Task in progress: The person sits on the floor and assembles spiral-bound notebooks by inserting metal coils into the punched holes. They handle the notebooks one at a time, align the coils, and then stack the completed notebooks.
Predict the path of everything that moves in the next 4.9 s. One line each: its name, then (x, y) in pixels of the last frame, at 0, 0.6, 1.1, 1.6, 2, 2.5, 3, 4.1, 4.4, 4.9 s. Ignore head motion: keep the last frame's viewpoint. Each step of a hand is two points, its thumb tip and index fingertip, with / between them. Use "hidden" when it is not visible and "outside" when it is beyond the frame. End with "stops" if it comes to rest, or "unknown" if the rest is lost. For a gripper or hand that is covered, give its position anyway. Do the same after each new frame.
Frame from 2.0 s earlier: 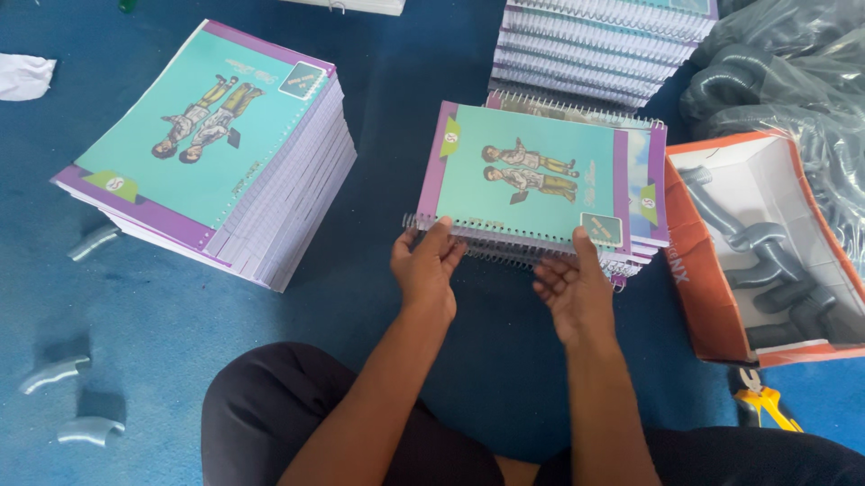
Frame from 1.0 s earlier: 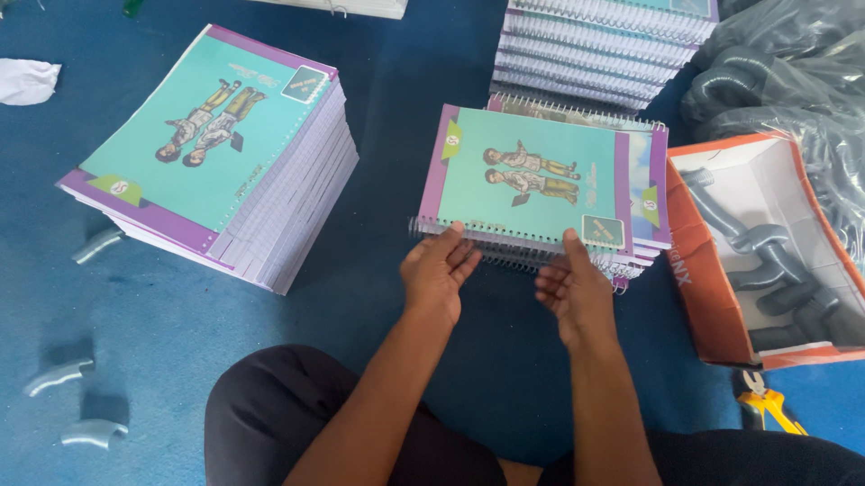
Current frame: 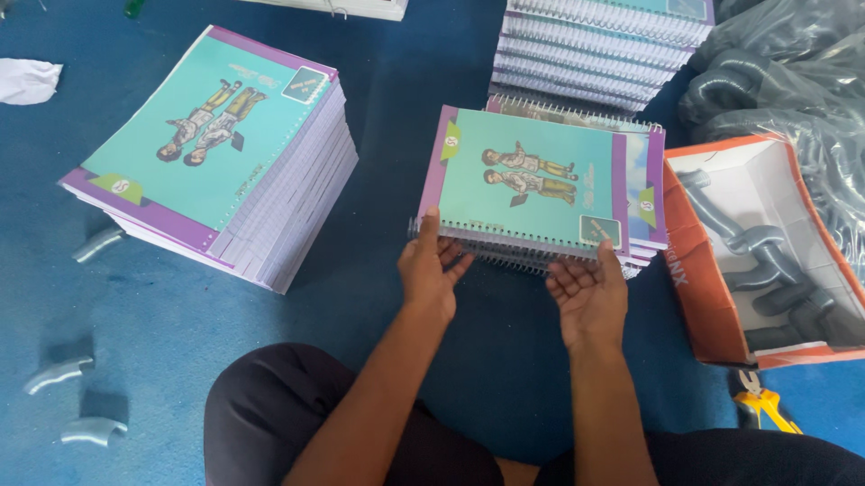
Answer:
left hand: (431, 214)/(445, 228) (432, 218)/(435, 228) (417, 216)/(432, 218) (426, 218)/(421, 221) (423, 212)/(432, 216) (441, 215)/(439, 231) (429, 219)/(439, 217) (447, 214)/(457, 223) (429, 223)/(436, 213) (425, 218)/(433, 215)
right hand: (610, 243)/(576, 256) (615, 235)/(580, 260) (578, 250)/(576, 236) (599, 234)/(569, 245) (562, 243)/(559, 245) (567, 245)/(560, 245) (572, 231)/(553, 254) (617, 247)/(586, 243) (619, 249)/(601, 246) (621, 256)/(601, 248)

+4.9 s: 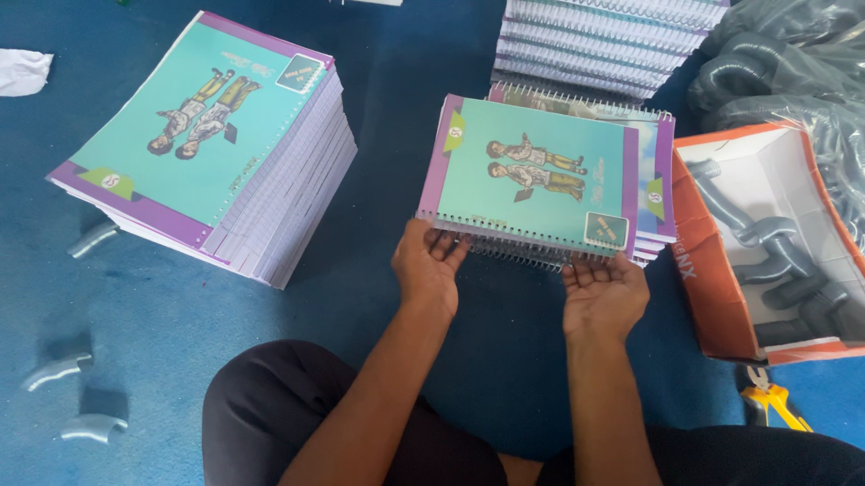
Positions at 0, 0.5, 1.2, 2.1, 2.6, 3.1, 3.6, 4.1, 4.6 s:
right hand: (623, 256)/(603, 247) (628, 245)/(604, 242) (631, 234)/(592, 252) (592, 235)/(583, 241) (583, 240)/(582, 229) (604, 231)/(584, 235) (596, 227)/(576, 251) (638, 245)/(600, 241) (636, 240)/(605, 242)

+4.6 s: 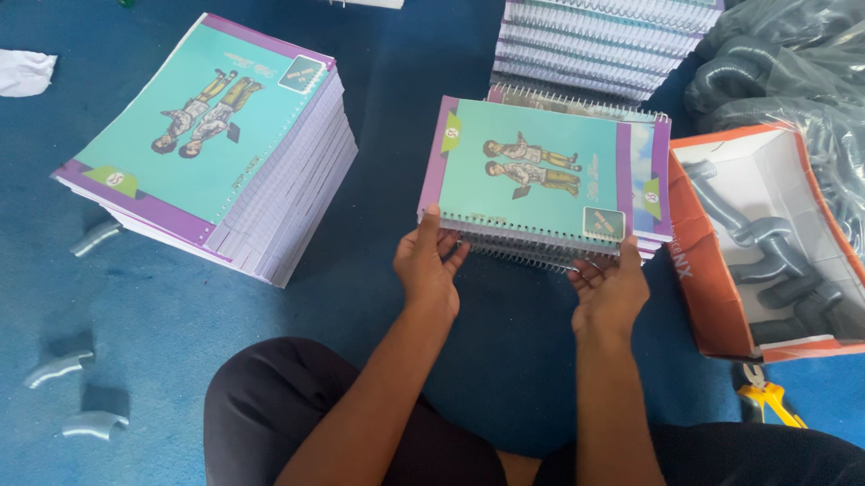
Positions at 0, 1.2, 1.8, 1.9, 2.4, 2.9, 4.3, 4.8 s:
left hand: (432, 210)/(439, 221) (421, 212)/(433, 216) (427, 215)/(435, 212) (429, 210)/(440, 219) (451, 222)/(458, 218) (457, 212)/(453, 228) (532, 253)/(544, 230) (535, 214)/(543, 203)
right hand: (635, 239)/(604, 241) (637, 234)/(601, 239) (644, 225)/(596, 253) (646, 231)/(595, 240) (629, 229)/(597, 246) (632, 224)/(594, 252) (618, 227)/(590, 246) (643, 239)/(624, 232)

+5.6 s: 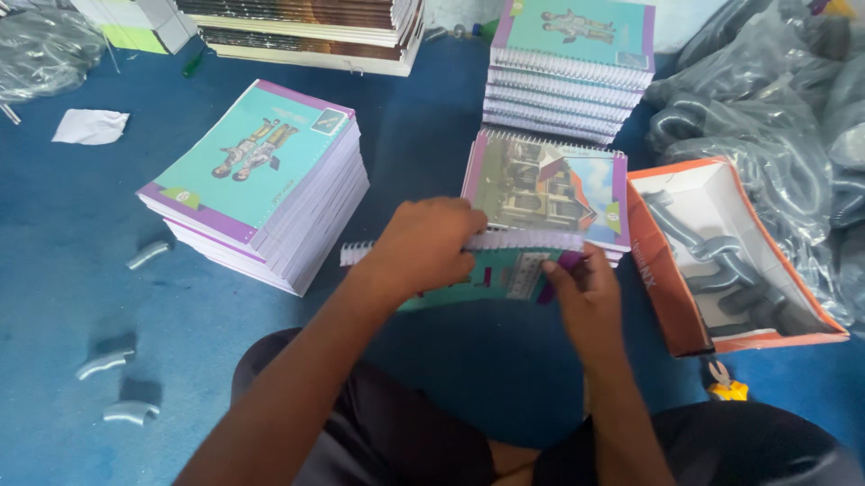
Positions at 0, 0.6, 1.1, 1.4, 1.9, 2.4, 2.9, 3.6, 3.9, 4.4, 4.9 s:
teal and purple spiral notebook: (466, 267) (462, 275) (456, 276) (457, 274) (452, 276) (452, 281) (455, 269) stops
left hand: (464, 259)/(470, 237) (475, 265)/(469, 248) (545, 262)/(555, 239) (549, 250)/(558, 242) (550, 257)/(551, 246) (555, 262)/(549, 247) (546, 260)/(559, 254) (546, 258)/(563, 241) (545, 260)/(561, 251) (548, 270)/(564, 257) (541, 257)/(560, 247)
right hand: (549, 267)/(559, 246) (555, 265)/(558, 249) (567, 261)/(552, 244) (562, 263)/(552, 252) (555, 263)/(548, 255) (559, 257)/(550, 259) (567, 252)/(556, 253) (569, 257)/(564, 256) (571, 256)/(569, 254) (579, 256)/(572, 250) (573, 250)/(567, 248)

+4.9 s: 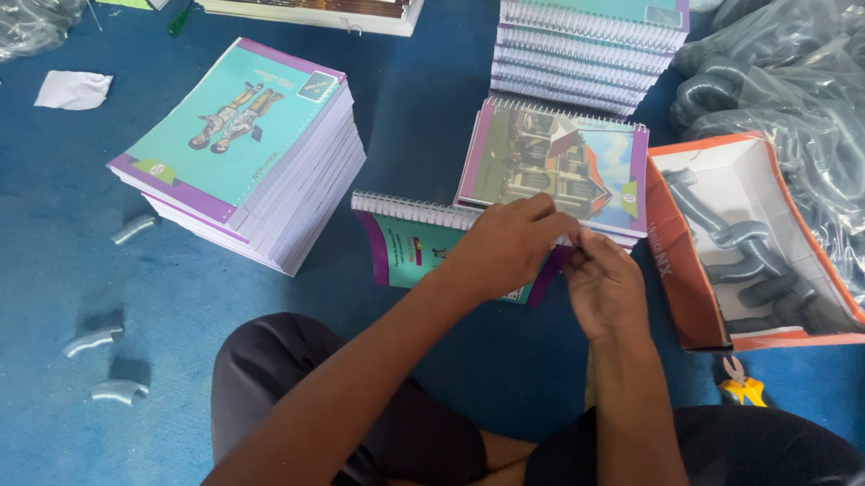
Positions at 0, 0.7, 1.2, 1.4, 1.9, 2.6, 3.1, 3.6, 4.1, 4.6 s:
teal and purple spiral notebook: (457, 248) (455, 250) (455, 252) (454, 248) (444, 254) (429, 220) (400, 222) (421, 266) (419, 273) (412, 270)
left hand: (554, 241)/(576, 231) (550, 246)/(566, 219) (540, 256)/(566, 218) (529, 255)/(534, 206) (441, 196)/(439, 222) (441, 199)/(401, 159) (422, 198)/(434, 138) (397, 239)/(440, 213) (404, 265)/(435, 240) (513, 277)/(519, 247)
right hand: (590, 232)/(583, 230) (574, 237)/(573, 244) (544, 261)/(550, 234) (534, 257)/(542, 239) (501, 278)/(514, 261) (438, 339)/(465, 295) (484, 283)/(501, 270) (512, 265)/(554, 210) (498, 271)/(505, 254) (514, 276)/(519, 249)

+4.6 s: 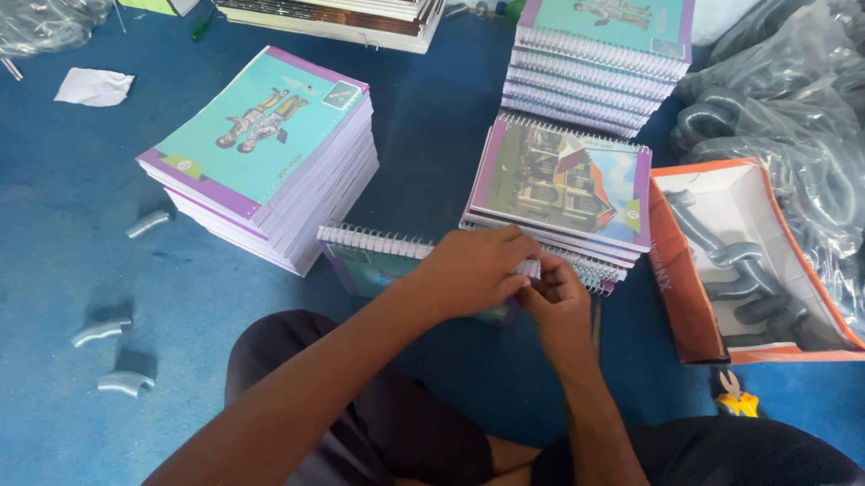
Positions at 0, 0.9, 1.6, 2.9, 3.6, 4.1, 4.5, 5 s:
teal and purple spiral notebook: (426, 273) (415, 300) (415, 301) (421, 290) (422, 293) (420, 271) (439, 263) (446, 253)
left hand: (523, 283)/(530, 255) (511, 275)/(519, 248) (516, 276)/(514, 254) (516, 270)/(530, 260) (518, 275)/(528, 249) (514, 258)/(530, 218) (419, 257)/(429, 206) (372, 230)/(365, 201)
right hand: (523, 283)/(528, 258) (529, 274)/(521, 266) (529, 272)/(519, 270) (548, 259)/(542, 257) (544, 252)/(545, 258) (493, 291)/(512, 248) (499, 275)/(506, 255) (522, 263)/(531, 243)

